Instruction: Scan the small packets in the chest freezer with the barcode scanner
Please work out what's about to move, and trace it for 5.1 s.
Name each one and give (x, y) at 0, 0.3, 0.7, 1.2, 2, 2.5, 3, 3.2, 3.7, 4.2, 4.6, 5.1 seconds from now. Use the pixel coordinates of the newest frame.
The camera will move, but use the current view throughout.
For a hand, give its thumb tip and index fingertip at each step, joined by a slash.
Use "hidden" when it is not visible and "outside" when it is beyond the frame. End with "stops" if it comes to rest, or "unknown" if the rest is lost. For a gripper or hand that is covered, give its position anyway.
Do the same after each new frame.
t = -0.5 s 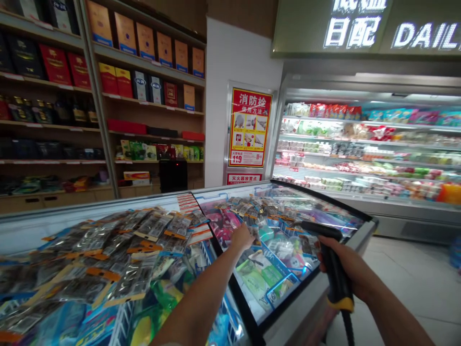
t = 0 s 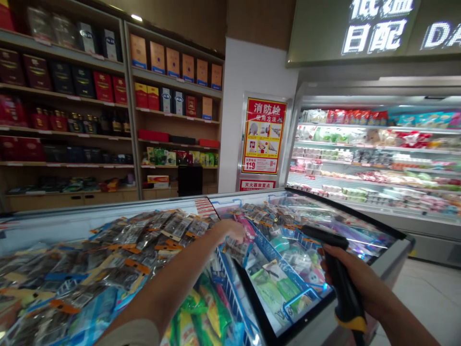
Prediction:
black and yellow barcode scanner: (339, 274) (335, 274) (317, 273) (287, 269) (269, 270) (267, 269) (266, 268) (265, 269) (265, 271) (268, 272) (277, 270) (290, 256)
small clear packet with blue edges: (255, 244) (246, 246) (233, 249) (229, 220) (228, 214) (226, 212) (225, 212) (225, 212) (224, 213) (224, 213) (224, 213) (201, 207)
right hand: (321, 246)/(322, 253) (316, 246)/(316, 253) (300, 244)/(300, 252) (276, 242)/(274, 252) (259, 243)/(258, 256) (257, 242)/(255, 256) (255, 241)/(254, 253) (256, 245)/(253, 257) (255, 244)/(253, 256) (257, 246)/(256, 257) (263, 245)/(262, 256) (280, 236)/(281, 244)

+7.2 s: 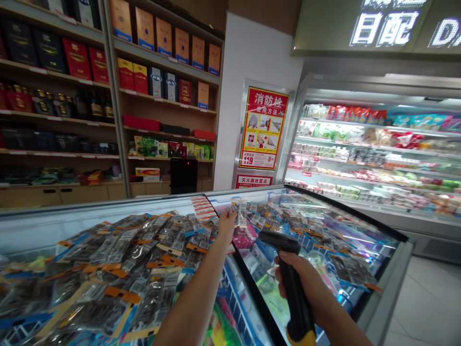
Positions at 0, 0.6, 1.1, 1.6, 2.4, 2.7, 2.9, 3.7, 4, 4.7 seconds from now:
black and yellow barcode scanner: (291, 282) (287, 289) (294, 283) (303, 275) (289, 253) (253, 247) (241, 245) (196, 257) (248, 249) (305, 226)
small clear packet of brown snack: (239, 213) (237, 213) (237, 216) (238, 216) (213, 221) (216, 230) (217, 233) (228, 267) (224, 250) (218, 226)
left hand: (237, 211)/(237, 212) (238, 210)/(236, 212) (238, 211)/(237, 213) (238, 212)/(236, 214) (210, 217)/(210, 208) (230, 224)/(235, 228) (247, 224)/(253, 228) (202, 245)/(206, 246) (266, 255)/(257, 240) (222, 251)/(224, 240)
right hand: (280, 251)/(277, 265) (274, 257)/(271, 270) (281, 250)/(278, 263) (285, 238)/(284, 254) (278, 229)/(279, 239) unknown

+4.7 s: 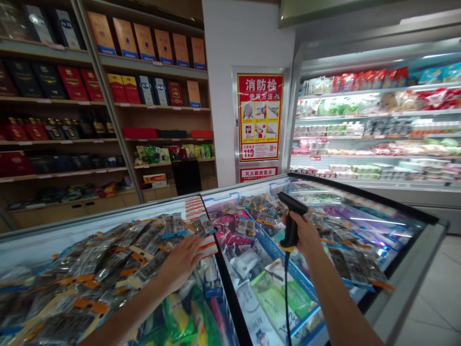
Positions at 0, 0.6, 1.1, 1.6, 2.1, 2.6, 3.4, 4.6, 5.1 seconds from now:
black and yellow barcode scanner: (292, 220) (285, 229) (265, 232) (256, 246) (256, 257) (257, 259) (259, 259) (254, 259) (250, 266)
small clear packet with blue header: (246, 228) (245, 226) (240, 222) (210, 209) stops
left hand: (201, 254)/(206, 242) (239, 231)/(241, 228) (244, 215)/(242, 212) (211, 206)/(213, 204) stops
right hand: (289, 213)/(289, 213) (277, 218)/(278, 217) (257, 228)/(262, 227) (249, 233)/(250, 236) (247, 235)/(247, 244) (248, 236)/(247, 246) (249, 237)/(248, 248) (241, 243)/(244, 256) (238, 245)/(238, 254)

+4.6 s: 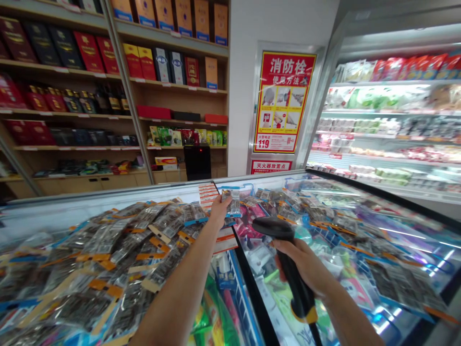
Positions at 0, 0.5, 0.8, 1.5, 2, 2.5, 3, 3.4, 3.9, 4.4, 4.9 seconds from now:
black and yellow barcode scanner: (290, 263) (288, 272) (285, 272) (281, 274) (310, 252) (321, 249) (316, 250) (301, 262) (298, 264) (297, 267) (296, 268)
small clear packet with blue header: (231, 202) (231, 202) (232, 202) (230, 201) (219, 198) hidden hidden hidden hidden hidden hidden
small clear packet with orange edges: hidden hidden hidden hidden hidden hidden (258, 203) (244, 199) stops
left hand: (234, 197)/(230, 195) (234, 196)/(231, 196) (234, 197)/(231, 195) (233, 197)/(230, 195) (219, 200)/(214, 188) (244, 194)/(245, 188) (257, 208)/(256, 206) (242, 198)/(242, 199) stops
right hand: (274, 242)/(276, 257) (272, 245)/(271, 255) (269, 247)/(269, 256) (264, 248)/(268, 262) (294, 229)/(299, 241) (305, 226)/(311, 237) (303, 228)/(306, 236) (288, 235)/(289, 248) (287, 235)/(283, 247) (282, 238)/(280, 250) (283, 240)/(281, 252)

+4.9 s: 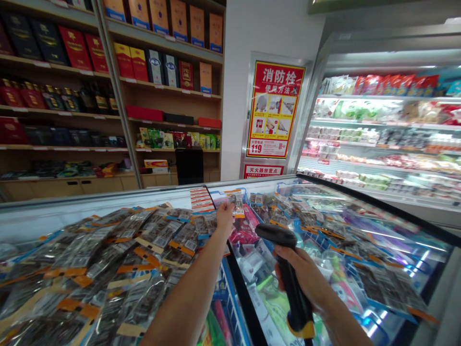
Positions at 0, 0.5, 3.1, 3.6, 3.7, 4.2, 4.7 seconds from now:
black and yellow barcode scanner: (290, 276) (304, 266) hidden hidden hidden outside (302, 285)
right hand: (276, 247)/(275, 260) (289, 238)/(294, 253) unknown

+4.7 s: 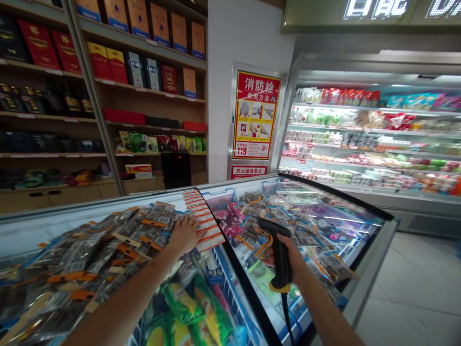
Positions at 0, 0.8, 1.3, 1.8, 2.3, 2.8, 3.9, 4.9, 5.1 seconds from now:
black and yellow barcode scanner: (279, 253) (323, 233) (285, 237) (242, 221) (234, 248) (242, 260) (289, 239) (264, 255) (265, 259)
orange-trimmed snack packet: hidden (288, 252) (261, 237) (231, 221) (204, 208) (203, 209) hidden hidden hidden
left hand: (206, 230)/(203, 222) (293, 258)/(272, 240) (266, 237)/(261, 216) unknown
right hand: (277, 234)/(270, 239) (317, 213)/(310, 216) (282, 221)/(276, 223) (241, 207)/(238, 212) (226, 227)/(227, 242) (233, 237)/(231, 249) (282, 223)/(284, 230) (255, 235)/(253, 242) (254, 237)/(252, 245)

